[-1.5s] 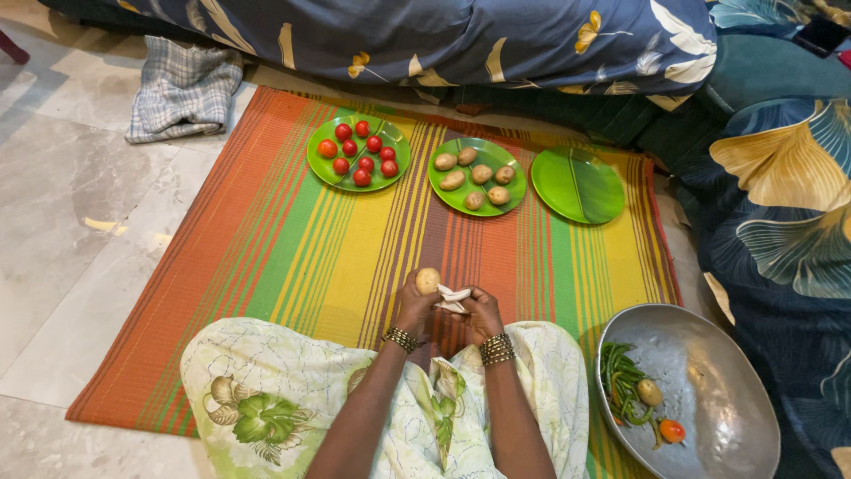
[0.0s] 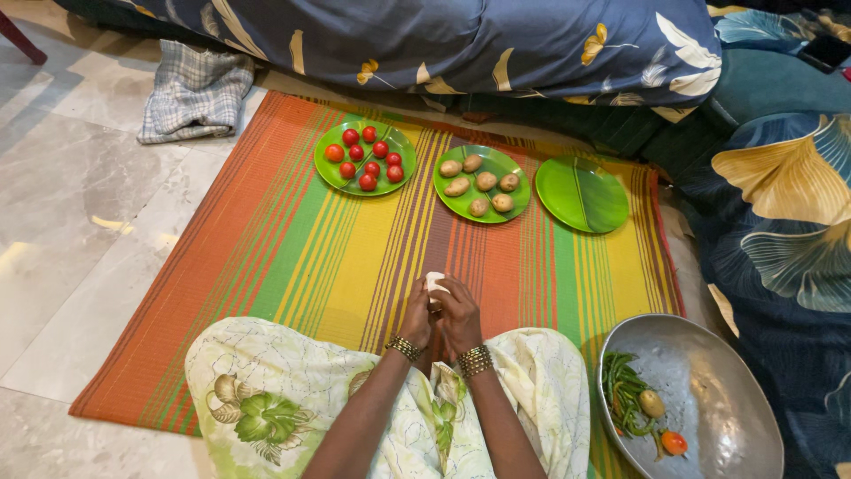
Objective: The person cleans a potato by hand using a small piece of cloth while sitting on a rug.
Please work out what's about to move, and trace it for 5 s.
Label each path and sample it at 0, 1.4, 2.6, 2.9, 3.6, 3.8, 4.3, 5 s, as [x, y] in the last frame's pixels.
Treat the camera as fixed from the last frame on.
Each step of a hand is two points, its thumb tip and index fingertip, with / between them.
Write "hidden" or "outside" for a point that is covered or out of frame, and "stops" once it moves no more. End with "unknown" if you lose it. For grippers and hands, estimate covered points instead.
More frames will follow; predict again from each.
small white cloth: [435, 282] [430, 289] [424, 297] [445, 284] [422, 292] [446, 283] [438, 285] [435, 286]
left hand: [427, 285]/[434, 275] [408, 277]/[427, 284] [397, 281]/[410, 277] [413, 283]/[429, 279] [408, 276]/[420, 282] [417, 279]/[428, 285] [407, 277]/[422, 284] [407, 277]/[415, 281]

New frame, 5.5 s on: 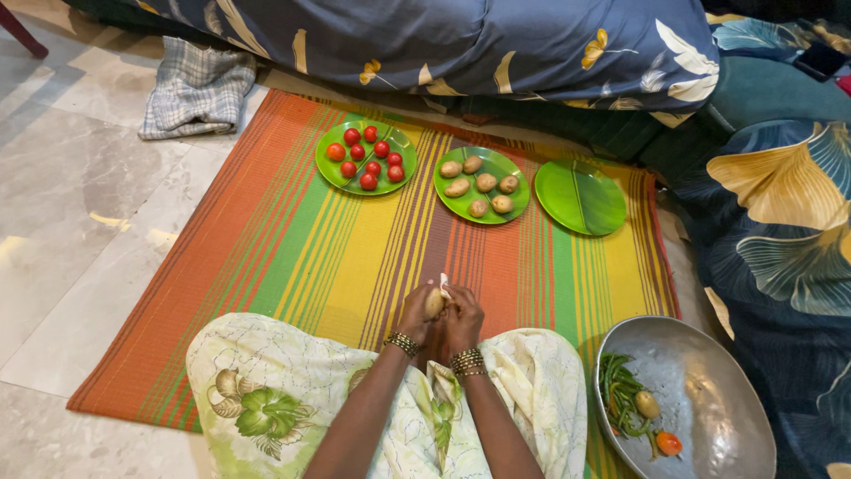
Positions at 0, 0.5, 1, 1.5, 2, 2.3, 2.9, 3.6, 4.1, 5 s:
light brown potato: [433, 302] [422, 297] [412, 292] [429, 302] [407, 287] [426, 301] [428, 299] [430, 299] [429, 296] [427, 290]
small white cloth: [444, 286] [427, 285] [425, 292] [440, 289] [418, 291] [440, 292] [438, 288] [437, 289] [418, 291] [438, 288]
left hand: [428, 281]/[436, 286] [410, 275]/[426, 285] [392, 274]/[413, 280] [418, 279]/[427, 287] [396, 276]/[406, 279] [412, 278]/[424, 285] [419, 284]/[428, 287] [428, 283]/[430, 284] [411, 278]/[418, 286] [411, 280]/[428, 286]
right hand: [449, 302]/[444, 286] [432, 306]/[423, 293] [432, 311]/[425, 294] [445, 303]/[440, 287] [423, 309]/[419, 297] [441, 307]/[438, 290] [441, 304]/[437, 288] [443, 305]/[438, 289] [425, 311]/[417, 296] [440, 307]/[435, 292]

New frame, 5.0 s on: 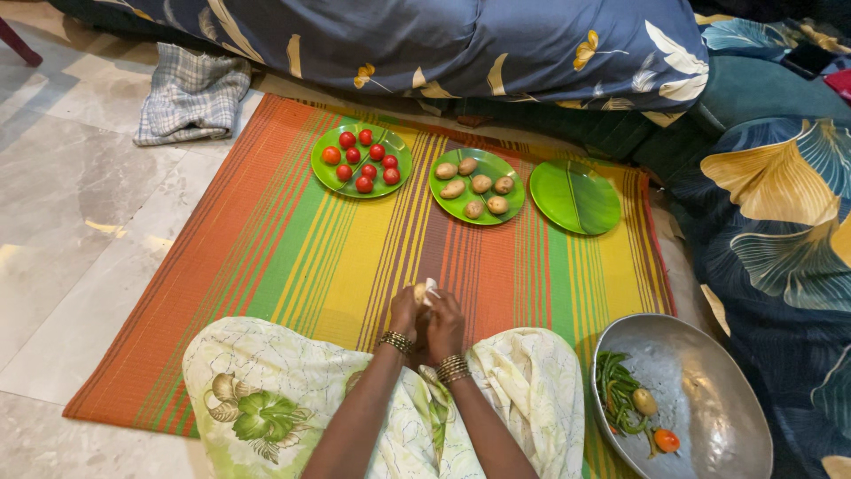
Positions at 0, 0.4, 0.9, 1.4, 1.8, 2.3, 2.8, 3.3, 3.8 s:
light brown potato: [420, 293] [407, 287] [415, 292] [424, 300] [425, 280] [422, 283] [432, 292] [445, 295] [445, 297]
small white cloth: [431, 290] [419, 292] [428, 292] [435, 288] [434, 284] [434, 287] [443, 284] [462, 289] [452, 282]
left hand: [405, 282]/[421, 288] [399, 278]/[411, 280] [402, 281]/[414, 281] [416, 280]/[423, 285] [423, 283]/[430, 279] [430, 289]/[427, 276] [443, 305]/[441, 279] [447, 302]/[445, 281] [444, 305]/[449, 285]
right hand: [434, 309]/[428, 294] [424, 311]/[418, 297] [432, 308]/[429, 292] [437, 305]/[432, 290] [438, 304]/[433, 289] [441, 307]/[435, 291] [447, 301]/[443, 285] [460, 301]/[460, 282] [454, 303]/[450, 287]

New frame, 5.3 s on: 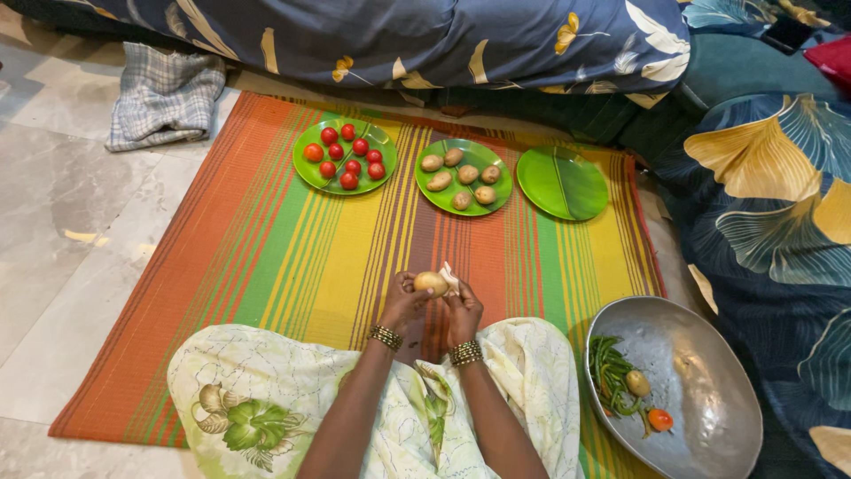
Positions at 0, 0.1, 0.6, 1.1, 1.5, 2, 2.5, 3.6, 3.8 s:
light brown potato: [429, 283] [425, 281] [416, 280] [434, 275] [422, 271] [427, 285] [425, 288] [418, 274] [410, 275]
small white cloth: [449, 279] [444, 276] [434, 274] [448, 273] [435, 272] [439, 279] [434, 279] [432, 284] [441, 273]
left hand: [428, 288]/[416, 274] [429, 289]/[415, 273] [424, 282]/[410, 278] [426, 281]/[420, 282] [422, 282]/[411, 264] [420, 278]/[429, 275] [418, 274]/[426, 286] [413, 271]/[415, 257] [403, 269]/[407, 258]

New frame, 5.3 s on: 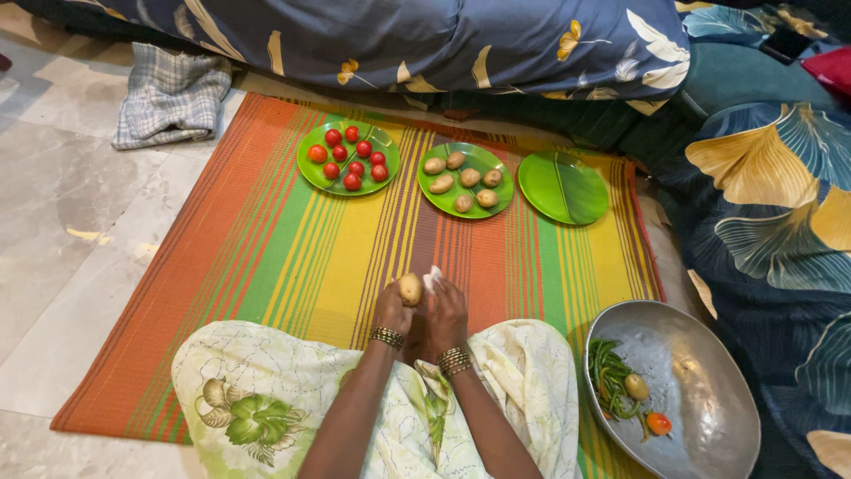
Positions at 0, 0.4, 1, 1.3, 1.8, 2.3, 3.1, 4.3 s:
light brown potato: [410, 289] [413, 290] [412, 288] [411, 286] [413, 294] [434, 296] [477, 299] [481, 229]
small white cloth: [432, 278] [422, 280] [409, 283] [429, 286] [421, 280] [425, 311] [417, 328] [506, 251]
left hand: [393, 278]/[407, 276] [400, 276]/[412, 276] [395, 276]/[412, 278] [394, 272]/[412, 277] [401, 273]/[422, 288] [410, 285]/[406, 286] [470, 289]/[477, 288] [490, 239]/[484, 219]
right hand: [435, 298]/[434, 284] [426, 303]/[422, 285] [415, 303]/[408, 286] [439, 299]/[436, 284] [424, 301]/[425, 285] [439, 314]/[438, 299] [442, 336]/[439, 322] [516, 269]/[514, 262]

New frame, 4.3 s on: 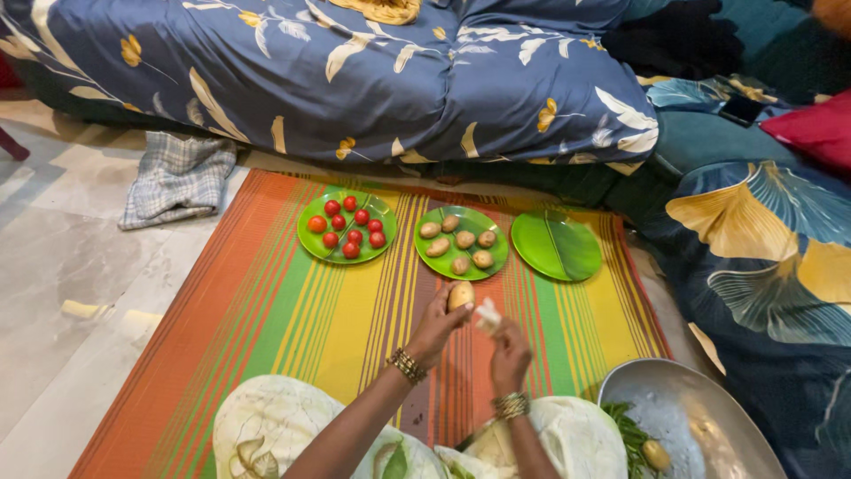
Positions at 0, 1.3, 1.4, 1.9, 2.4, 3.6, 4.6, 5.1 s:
light brown potato: [460, 297] [428, 301] [434, 300] [427, 301] hidden [423, 308] [412, 307] [416, 312]
small white cloth: [488, 315] [440, 296] [445, 292] [437, 295] [431, 304] stops
left hand: [469, 307]/[463, 286] [443, 313]/[432, 286] [442, 312]/[432, 286] [434, 308]/[427, 285] [431, 316]/[425, 290] [428, 317]/[426, 293] [421, 317]/[414, 295] [422, 321]/[421, 302]
right hand: [499, 333]/[497, 326] [452, 312]/[440, 299] [456, 310]/[446, 295] [448, 314]/[439, 305] [440, 318]/[433, 313] stops

